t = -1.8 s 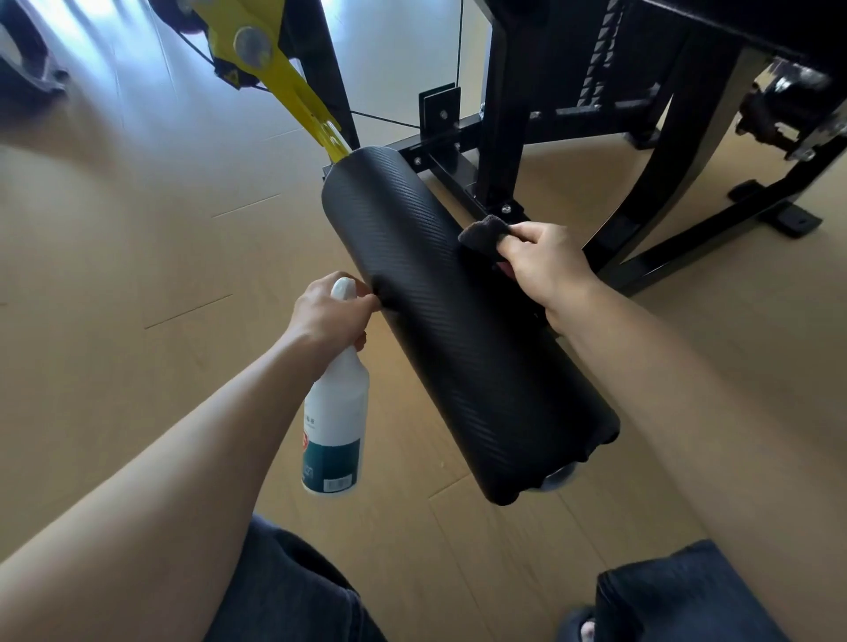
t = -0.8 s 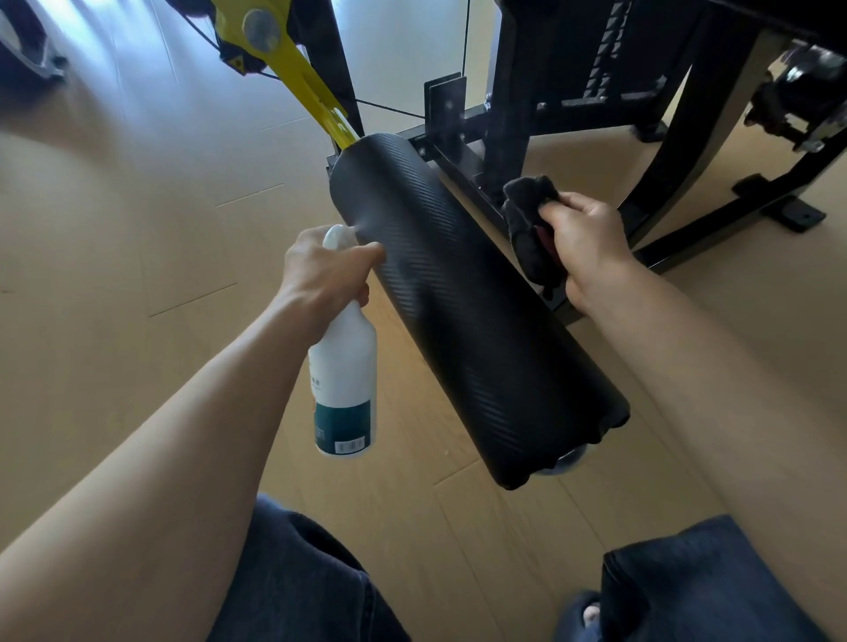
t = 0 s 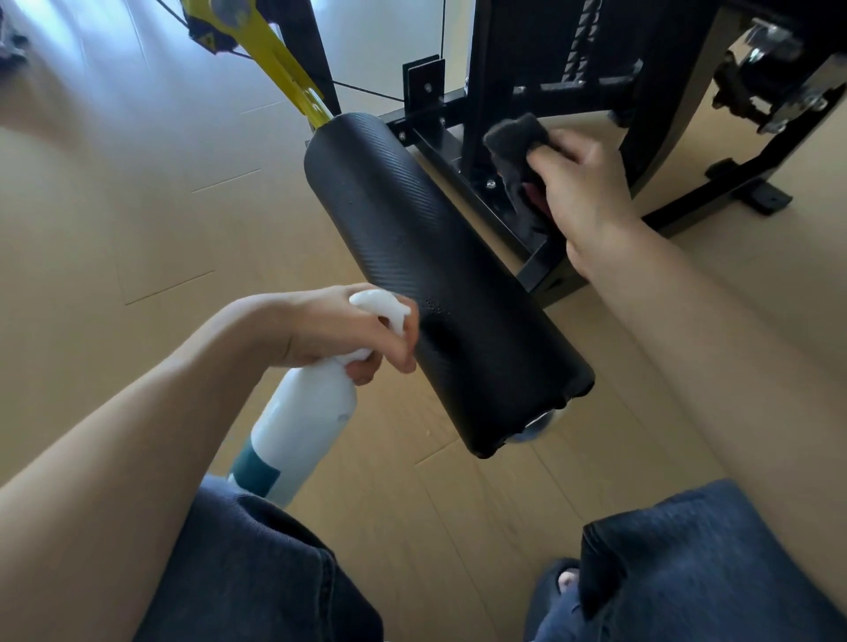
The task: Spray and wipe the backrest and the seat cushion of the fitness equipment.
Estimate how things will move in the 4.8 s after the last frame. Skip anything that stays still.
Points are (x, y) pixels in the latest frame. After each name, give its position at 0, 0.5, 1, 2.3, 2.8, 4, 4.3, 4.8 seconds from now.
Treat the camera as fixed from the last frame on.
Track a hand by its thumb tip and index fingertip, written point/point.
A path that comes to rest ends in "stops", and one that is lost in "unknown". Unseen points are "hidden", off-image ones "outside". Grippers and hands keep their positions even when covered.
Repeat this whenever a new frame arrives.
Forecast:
white spray bottle with teal label: (303, 413) (324, 357) (328, 344) (339, 348) (337, 339) (334, 339) (337, 341) (336, 350)
dark grey cleaning cloth: (519, 165) (439, 335) (400, 283) (384, 258) (458, 351) (347, 216) (301, 142) (403, 165)
left hand: (410, 375)/(401, 360) (366, 249)/(349, 236) (367, 236)/(355, 236) (372, 233)/(360, 231) (358, 251)/(355, 227) (353, 249)/(348, 226) (353, 241)/(345, 216) (354, 246)/(355, 243)
right hand: (528, 148)/(514, 138) (453, 370)/(426, 367) (401, 365)/(414, 362) (395, 249)/(379, 244) (474, 341)/(445, 337) (344, 204)/(328, 210) (300, 132)/(289, 139) (418, 177)/(403, 159)

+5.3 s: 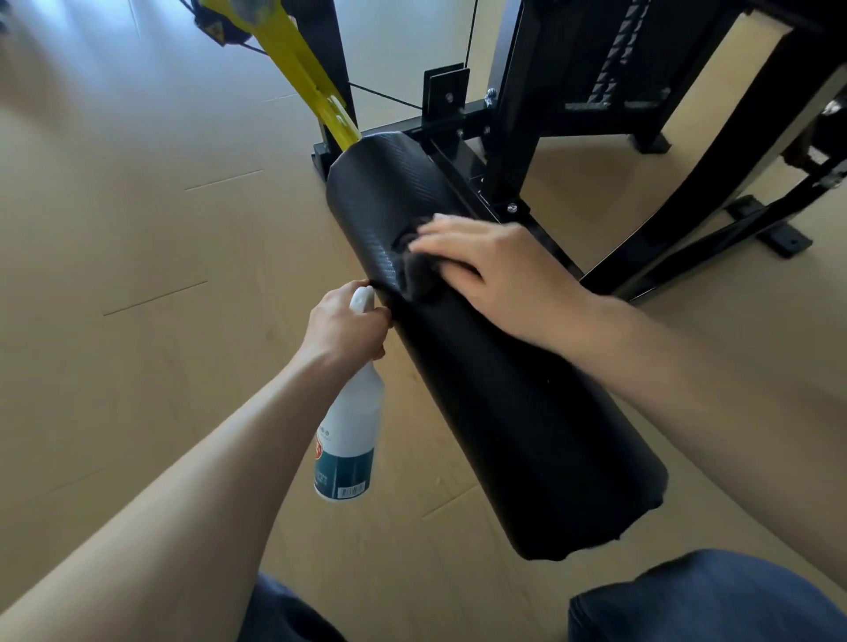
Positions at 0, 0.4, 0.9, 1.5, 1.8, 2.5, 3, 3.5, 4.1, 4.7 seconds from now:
white spray bottle with teal label: (351, 410) (359, 412) (358, 413) (369, 414) (355, 416) (374, 422) (363, 423) (358, 422) (357, 428) (398, 424)
dark grey cleaning cloth: (418, 265) (366, 207) (488, 403) (428, 294) (544, 611) (461, 273) (542, 444) (464, 287) (527, 528) (513, 292)
left hand: (380, 308)/(384, 288) (386, 291)/(390, 268) (383, 315)/(387, 317) (384, 321)/(399, 327) (383, 325)/(391, 318) (408, 304)/(407, 312) (399, 316)/(384, 322) (404, 313)/(399, 321) (403, 321)/(391, 323) (496, 256)/(483, 242)
right hand: (450, 264)/(421, 245) (380, 197)/(353, 197) (519, 395)/(484, 379) (456, 287)/(418, 281) (575, 639)/(533, 633) (493, 276)/(457, 259) (581, 434)/(532, 415) (498, 286)/(463, 269) (550, 504)/(501, 482) (519, 282)/(480, 266)

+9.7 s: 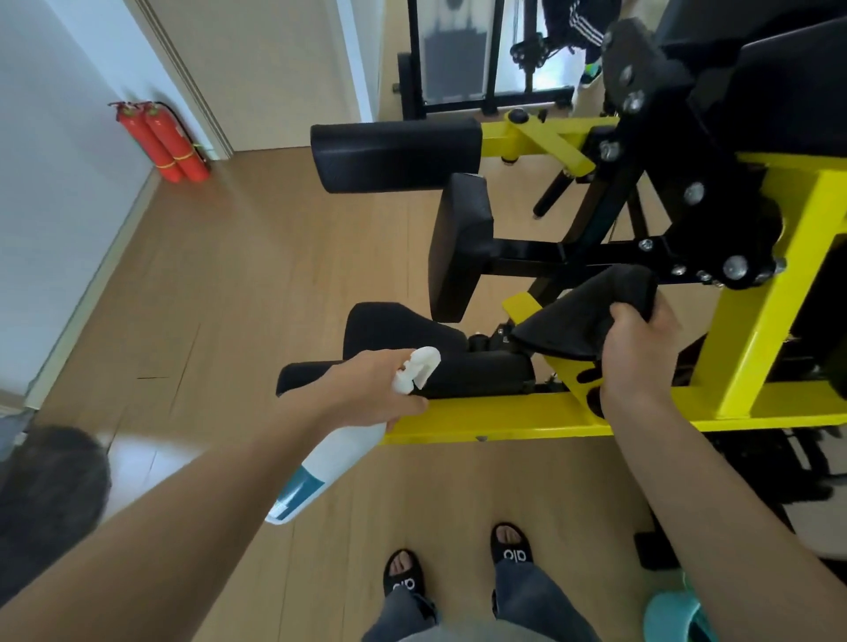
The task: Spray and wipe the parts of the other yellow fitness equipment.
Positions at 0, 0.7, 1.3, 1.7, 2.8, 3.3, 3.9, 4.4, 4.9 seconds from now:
white spray bottle with teal label: (341, 447) (242, 506) (238, 471) (256, 459) (254, 457) (244, 448) (256, 429) stops
dark grey cleaning cloth: (585, 318) (460, 300) (299, 389) (300, 386) (445, 381) (340, 392) (494, 377) (503, 376) (352, 387)
left hand: (424, 398)/(409, 372) (302, 400)/(289, 402) (269, 380)/(258, 399) (280, 371)/(277, 383) (284, 376)/(270, 383) (284, 376)/(271, 379) (317, 364)/(304, 362) (322, 365)/(309, 363) (311, 361)/(300, 356)
right hand: (617, 300)/(611, 273) (474, 281)/(462, 255) (290, 393)/(289, 371) (279, 368)/(302, 362) (445, 397)/(445, 349) (322, 389)/(320, 348) (495, 335)/(506, 361) (502, 347)/(497, 362) (328, 358)/(336, 382)

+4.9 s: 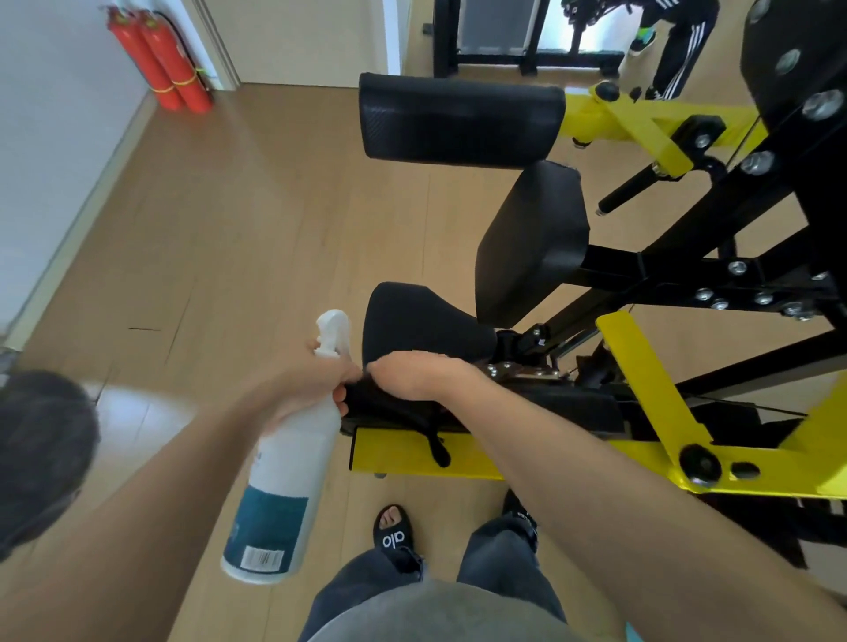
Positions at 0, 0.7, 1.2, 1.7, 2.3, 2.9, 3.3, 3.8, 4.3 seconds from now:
white spray bottle with teal label: (291, 457) (276, 470) (273, 452) (275, 450) (278, 456) (284, 461) (251, 470) (218, 434) (220, 335)
dark grey cleaning cloth: (400, 408) (445, 381) (423, 381) (400, 380) (576, 400) (499, 385) (347, 387) (316, 401) (325, 412)
left hand: (361, 381)/(346, 371) (332, 376)/(317, 396) (341, 367)/(318, 386) (341, 368)/(322, 385) (341, 368)/(324, 381) (335, 362)/(313, 373) (283, 372)/(269, 396) (285, 353)/(270, 365) (301, 285)/(282, 293)
right hand: (375, 371)/(381, 399) (399, 379)/(415, 402) unknown

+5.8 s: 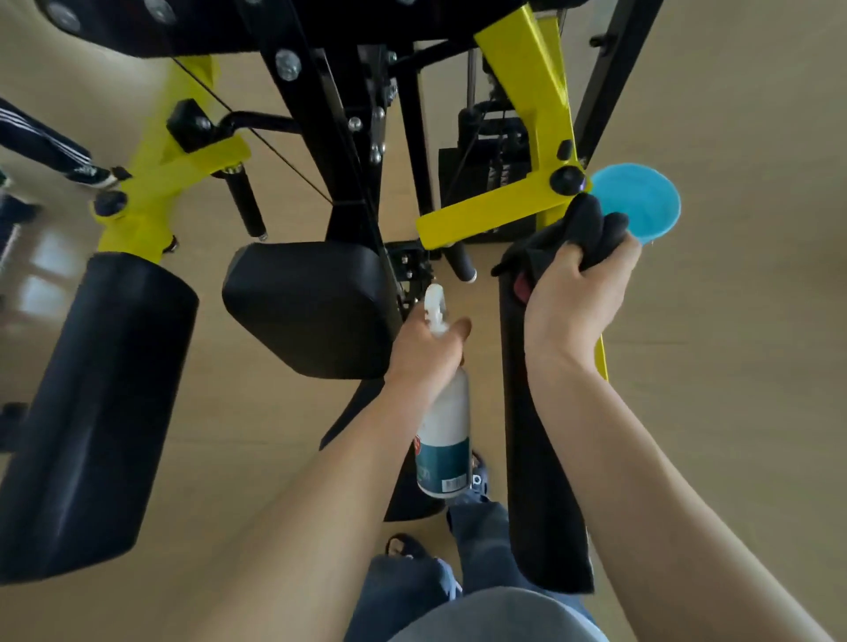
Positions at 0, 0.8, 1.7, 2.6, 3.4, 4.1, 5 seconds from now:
white spray bottle with teal label: (443, 408) (447, 389) (324, 350) (314, 349) (316, 351) (279, 367) (176, 341)
dark grey cleaning cloth: (562, 245) (544, 241) (444, 260) (450, 253) (450, 246) (435, 293) (246, 195)
left hand: (465, 316)/(444, 308) (468, 297)/(452, 302) (367, 254)/(363, 282) (371, 261)/(354, 286) (372, 262)/(361, 281) (325, 272)/(326, 280) (179, 246)/(177, 253)
right hand: (580, 246)/(600, 224) (551, 245)/(570, 224) (442, 258)/(450, 238) (438, 250)/(444, 246) (443, 245)/(450, 243) (438, 278)/(423, 275) (234, 163)/(274, 146)

